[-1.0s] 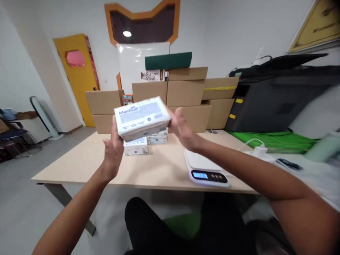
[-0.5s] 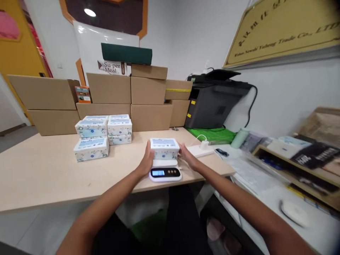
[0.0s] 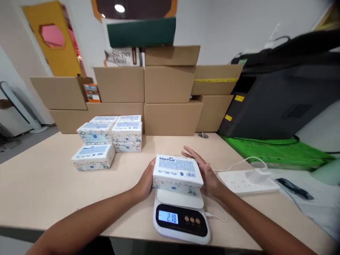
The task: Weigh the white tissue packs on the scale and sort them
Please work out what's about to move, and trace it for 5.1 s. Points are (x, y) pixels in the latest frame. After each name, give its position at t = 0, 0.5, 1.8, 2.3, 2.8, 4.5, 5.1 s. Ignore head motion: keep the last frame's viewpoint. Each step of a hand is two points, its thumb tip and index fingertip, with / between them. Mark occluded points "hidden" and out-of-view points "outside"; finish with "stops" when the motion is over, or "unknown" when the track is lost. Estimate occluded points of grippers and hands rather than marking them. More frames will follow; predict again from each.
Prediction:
left hand: (153, 157)/(166, 156) (161, 161)/(171, 158) unknown
right hand: (208, 159)/(186, 144) (197, 167)/(187, 155) (213, 150)/(211, 144) (212, 150)/(209, 144) (211, 150)/(209, 145) (214, 151)/(214, 138) (244, 195)/(222, 163)

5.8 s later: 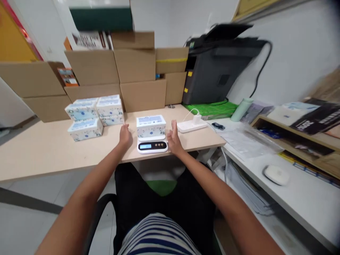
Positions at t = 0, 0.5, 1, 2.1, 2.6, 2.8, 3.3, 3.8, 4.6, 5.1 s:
white tissue pack: (151, 126) (151, 126) (151, 126) (150, 118) (166, 111) (172, 109) (174, 106) (173, 106) (164, 109) (153, 105)
left hand: (124, 122)/(130, 125) (133, 137)/(128, 133) (132, 139)/(127, 134) unknown
right hand: (167, 134)/(172, 119) (173, 164)/(174, 152) (175, 166)/(176, 153) (157, 114)/(155, 114) (167, 116)/(167, 107) (172, 117)/(169, 109) (171, 111)/(172, 107) (175, 111)/(169, 102) (164, 114)/(161, 109) (151, 110)/(149, 106)

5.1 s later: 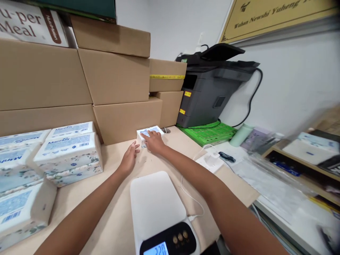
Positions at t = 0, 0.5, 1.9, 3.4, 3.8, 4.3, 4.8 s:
white tissue pack: (150, 136) (150, 136) (150, 136) (155, 143) stops
white tissue pack: (24, 215) (24, 215) (24, 215) outside hidden (159, 190) (158, 182)
left hand: (133, 143)/(136, 141) (135, 142)/(138, 142) (135, 138)/(135, 138) outside unknown
right hand: (146, 142)/(141, 134) (146, 141)/(142, 133) (148, 142)/(145, 132) outside/(3, 229) unknown

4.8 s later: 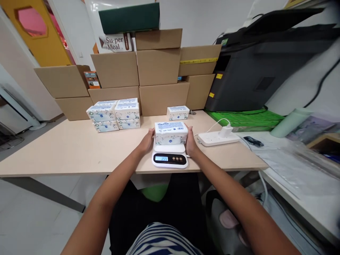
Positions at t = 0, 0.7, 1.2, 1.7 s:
left hand: (151, 126)/(163, 127) (145, 124)/(148, 123) (141, 123)/(146, 123) (141, 123)/(146, 122)
right hand: (191, 124)/(179, 120) (195, 123)/(188, 118) (200, 123)/(193, 118) (200, 123)/(193, 118)

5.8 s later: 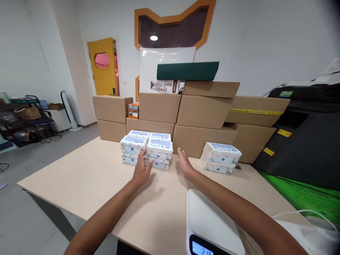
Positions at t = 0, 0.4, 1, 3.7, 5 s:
white tissue pack: (159, 149) (159, 149) (159, 150) (215, 186) (212, 193)
left hand: (150, 159)/(145, 149) (154, 138)/(148, 134) (150, 133)/(149, 132) unknown

